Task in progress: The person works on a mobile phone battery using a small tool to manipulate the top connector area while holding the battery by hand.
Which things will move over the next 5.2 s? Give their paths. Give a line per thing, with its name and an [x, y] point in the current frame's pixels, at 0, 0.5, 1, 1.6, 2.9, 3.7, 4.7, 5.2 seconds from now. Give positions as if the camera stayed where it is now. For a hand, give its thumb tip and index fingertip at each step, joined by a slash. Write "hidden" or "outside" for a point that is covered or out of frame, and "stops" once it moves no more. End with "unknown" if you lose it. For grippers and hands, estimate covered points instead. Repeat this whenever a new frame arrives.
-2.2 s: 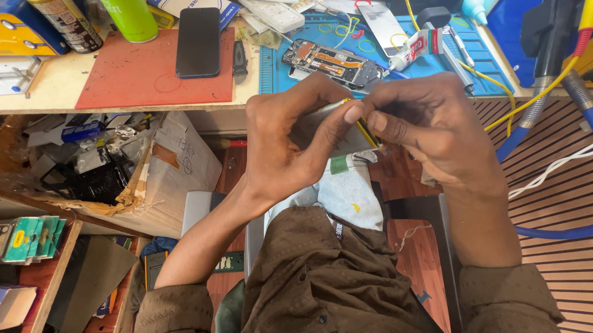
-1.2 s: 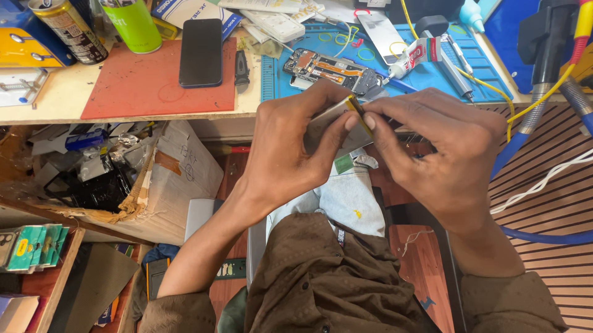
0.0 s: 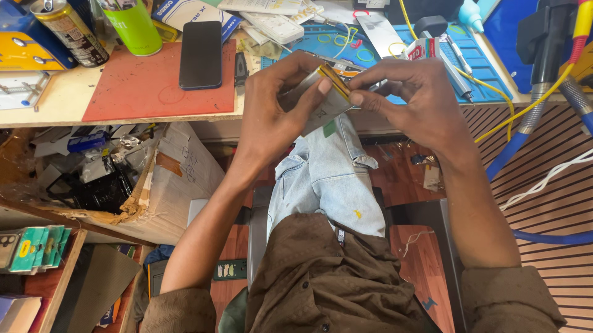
silver phone battery with yellow edges: [319, 100] [319, 117] [322, 120] [360, 155] [328, 110] [346, 125] [340, 147] [350, 155]
slim metal craft knife: [460, 56] [460, 56] [460, 56] [460, 56] [460, 56] [450, 60] [502, 123] [539, 195]
left hand: [327, 84]/[325, 73] [330, 90]/[329, 93] [328, 97]/[323, 98] [360, 122]/[356, 124] [329, 86]/[328, 88] [348, 98]/[351, 101] [358, 128]/[344, 117] [373, 160]/[346, 131]
right hand: [354, 95]/[349, 82] [353, 109]/[346, 103] [377, 109]/[363, 111] [379, 101]/[385, 110] [347, 113]/[354, 96] [468, 69]/[469, 67] [434, 108]/[459, 104] [432, 154]/[462, 146]

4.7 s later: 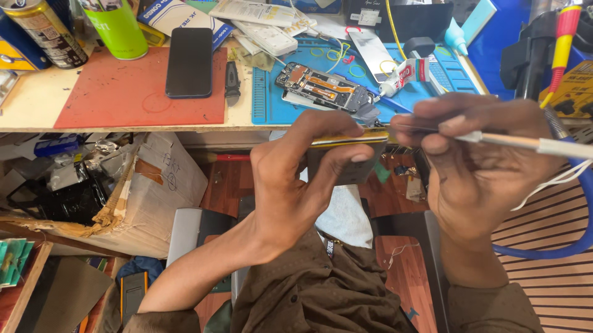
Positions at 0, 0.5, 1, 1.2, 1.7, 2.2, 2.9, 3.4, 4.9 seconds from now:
silver phone battery with yellow edges: [345, 157] [356, 166] [362, 173] [365, 176] [372, 181] [361, 223] [364, 232] [362, 211] [345, 195]
slim metal craft knife: [514, 142] [551, 205] [566, 240] [574, 245] outside [579, 236] outside [572, 246] [547, 253]
left hand: [363, 139]/[350, 128] [378, 171]/[353, 142] [382, 181]/[355, 155] [386, 187]/[359, 161] [396, 194]/[360, 157] [370, 165]/[350, 134] [371, 169]/[387, 154] [357, 164]/[362, 95] [346, 143]/[347, 118]
right hand: [437, 122]/[461, 119] [438, 168]/[467, 161] [443, 170]/[468, 176] [449, 175]/[476, 181] [457, 189]/[487, 180] [451, 209]/[467, 189] [503, 149]/[531, 151] [450, 179]/[478, 168] [416, 193]/[438, 186]

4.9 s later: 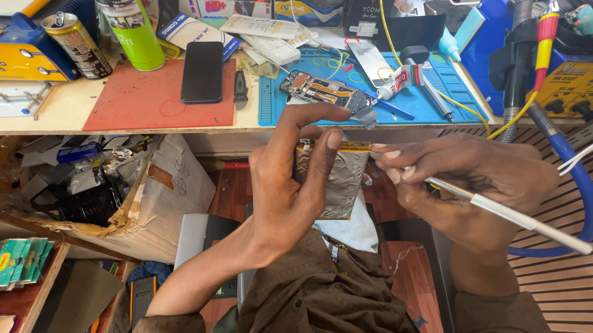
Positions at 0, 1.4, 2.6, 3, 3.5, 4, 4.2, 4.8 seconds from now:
silver phone battery with yellow edges: [334, 179] [330, 186] [331, 187] [330, 195] [330, 196] [333, 183] [332, 181] [333, 178]
slim metal craft knife: [482, 201] [475, 185] [472, 201] [466, 201] [466, 192] [471, 170] [471, 166] [462, 156]
left hand: [334, 133]/[334, 113] [334, 133]/[336, 121] [366, 173]/[359, 155] [366, 177]/[359, 155] [371, 177]/[360, 157] [370, 163]/[358, 145] [369, 163]/[360, 143] [372, 160]/[362, 141]
right hand: [395, 176]/[412, 168] [400, 168]/[412, 157] [383, 172]/[395, 168] [381, 170]/[394, 172] [386, 168]/[401, 171] [383, 152]/[399, 148] [385, 151]/[398, 143] [385, 144]/[400, 139]

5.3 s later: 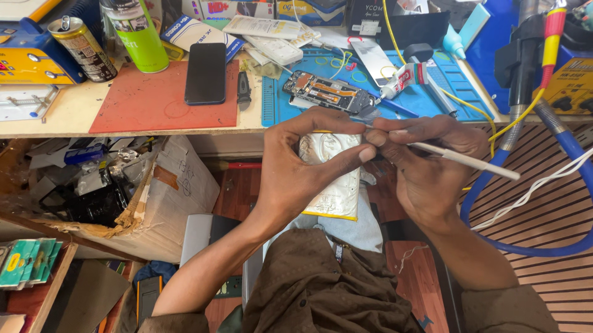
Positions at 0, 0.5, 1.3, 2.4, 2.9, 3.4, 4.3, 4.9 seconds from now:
silver phone battery with yellow edges: [332, 176] [314, 149] [330, 150] [322, 155] [325, 165] [324, 173] [314, 157] [311, 156]
slim metal craft knife: [447, 154] [488, 54] [434, 86] hidden hidden hidden hidden hidden
left hand: [371, 155]/[361, 133] [340, 124]/[324, 80] [337, 114]/[325, 93] [335, 123]/[318, 94] [341, 132]/[319, 93] [347, 138]/[316, 94] [342, 145]/[326, 113] [328, 142]/[322, 123]
right hand: [383, 140]/[397, 142] [436, 73]/[458, 54] [356, 125]/[358, 113] [349, 129]/[348, 121] [374, 122]/[372, 116] [360, 152]/[363, 140] [343, 133]/[349, 125] [347, 131]/[343, 119]

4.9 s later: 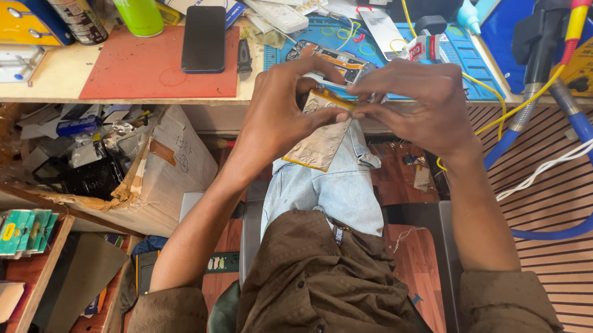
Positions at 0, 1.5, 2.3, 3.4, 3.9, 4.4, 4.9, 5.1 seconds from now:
silver phone battery with yellow edges: [320, 131] [329, 122] [327, 132] [325, 137] [327, 130] [329, 136] [346, 127] [346, 127]
left hand: [339, 117]/[333, 95] [338, 111]/[333, 50] [339, 117]/[330, 48] [331, 118]/[335, 51] [331, 107]/[340, 34] [333, 119]/[342, 47] [345, 120]/[355, 50] [346, 120]/[346, 51]
right hand: [361, 105]/[358, 91] [351, 96]/[358, 91] [346, 106]/[352, 99] [344, 109]/[346, 99] [346, 104]/[348, 97] [343, 112]/[344, 103] [361, 106]/[361, 104] [361, 101]/[365, 100]

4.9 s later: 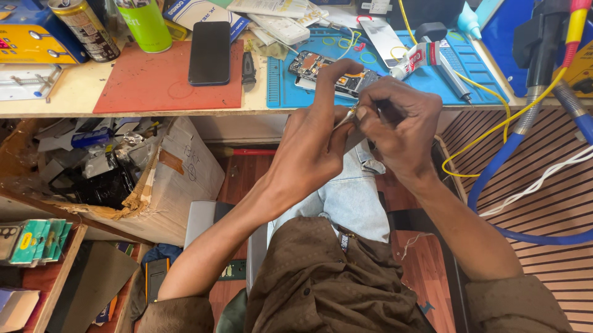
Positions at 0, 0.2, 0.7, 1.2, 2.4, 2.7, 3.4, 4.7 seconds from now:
silver phone battery with yellow edges: [348, 131] [348, 131] [338, 132] [339, 133] [337, 108] [331, 97] [331, 107] [329, 105]
left hand: [347, 125]/[354, 59] [347, 125]/[345, 60] [337, 110]/[318, 53] [343, 110]/[327, 65] [332, 94]/[330, 51] [352, 105]/[338, 87] [359, 114]/[331, 98] [336, 111]/[327, 104]
right hand: [362, 111]/[362, 109] [362, 106]/[366, 105] [375, 113]/[376, 101] [376, 118]/[378, 113] [358, 108]/[362, 102] [359, 90]/[358, 90] [363, 109]/[360, 99] [349, 111]/[350, 103]

